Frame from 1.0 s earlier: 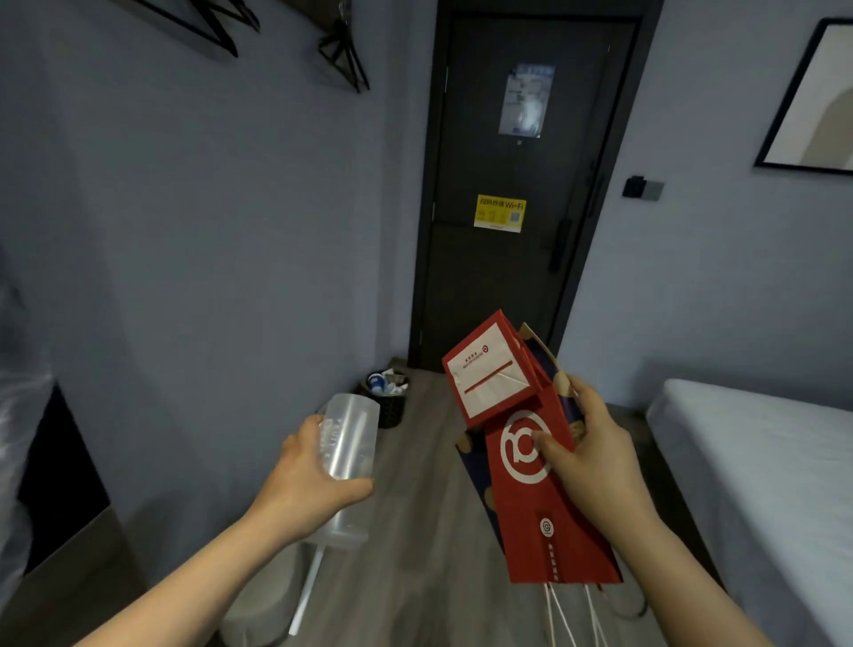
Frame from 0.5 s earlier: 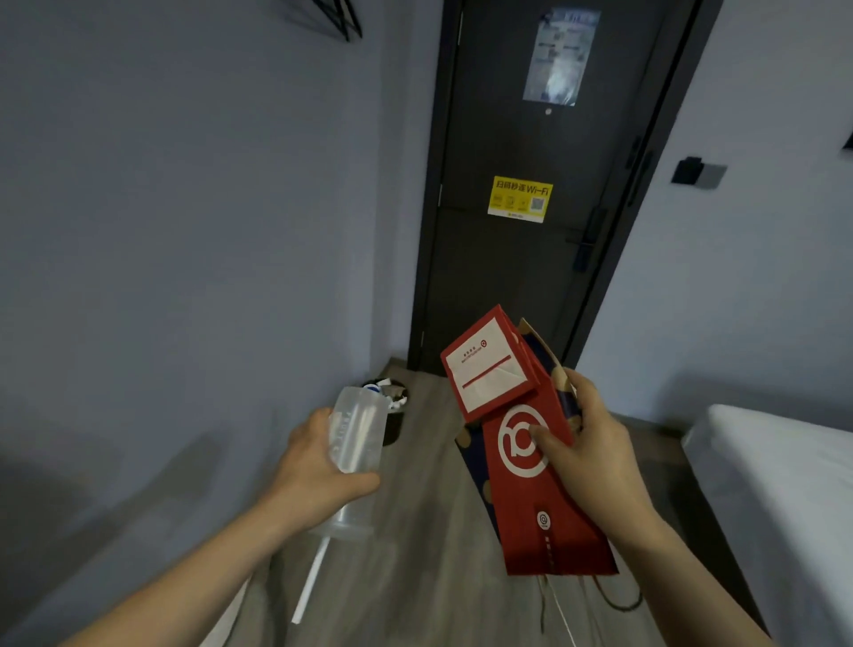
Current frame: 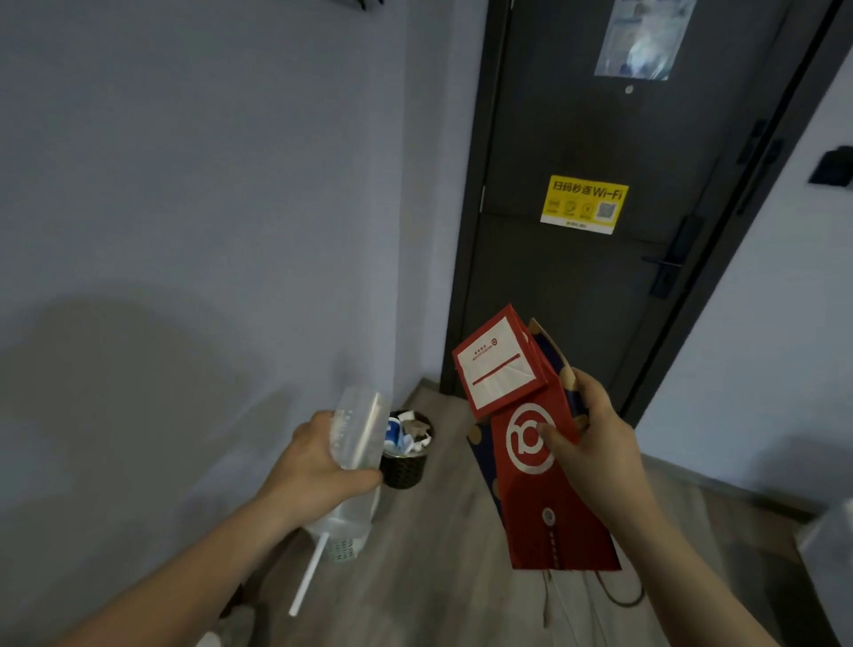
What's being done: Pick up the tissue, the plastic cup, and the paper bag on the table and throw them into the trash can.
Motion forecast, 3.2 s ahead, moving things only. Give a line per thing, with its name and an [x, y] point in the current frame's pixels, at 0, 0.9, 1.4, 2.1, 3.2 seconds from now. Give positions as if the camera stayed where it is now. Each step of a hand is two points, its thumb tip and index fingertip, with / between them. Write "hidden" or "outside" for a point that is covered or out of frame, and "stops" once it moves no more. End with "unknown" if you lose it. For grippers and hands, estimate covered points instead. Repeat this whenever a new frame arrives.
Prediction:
clear plastic cup with straw: [353, 460] [391, 339] [399, 370] [387, 423] [393, 430]
red and navy paper bags: [533, 443] [473, 324] [458, 341] [414, 412] [413, 435]
left hand: [378, 478]/[351, 429] [404, 338]/[382, 323] [411, 369]/[384, 363] [397, 419]/[376, 418] [395, 422]/[385, 426]
right hand: [535, 423]/[562, 373] [475, 315]/[482, 297] [457, 335]/[459, 325] [414, 404]/[420, 393] [413, 437]/[410, 432]

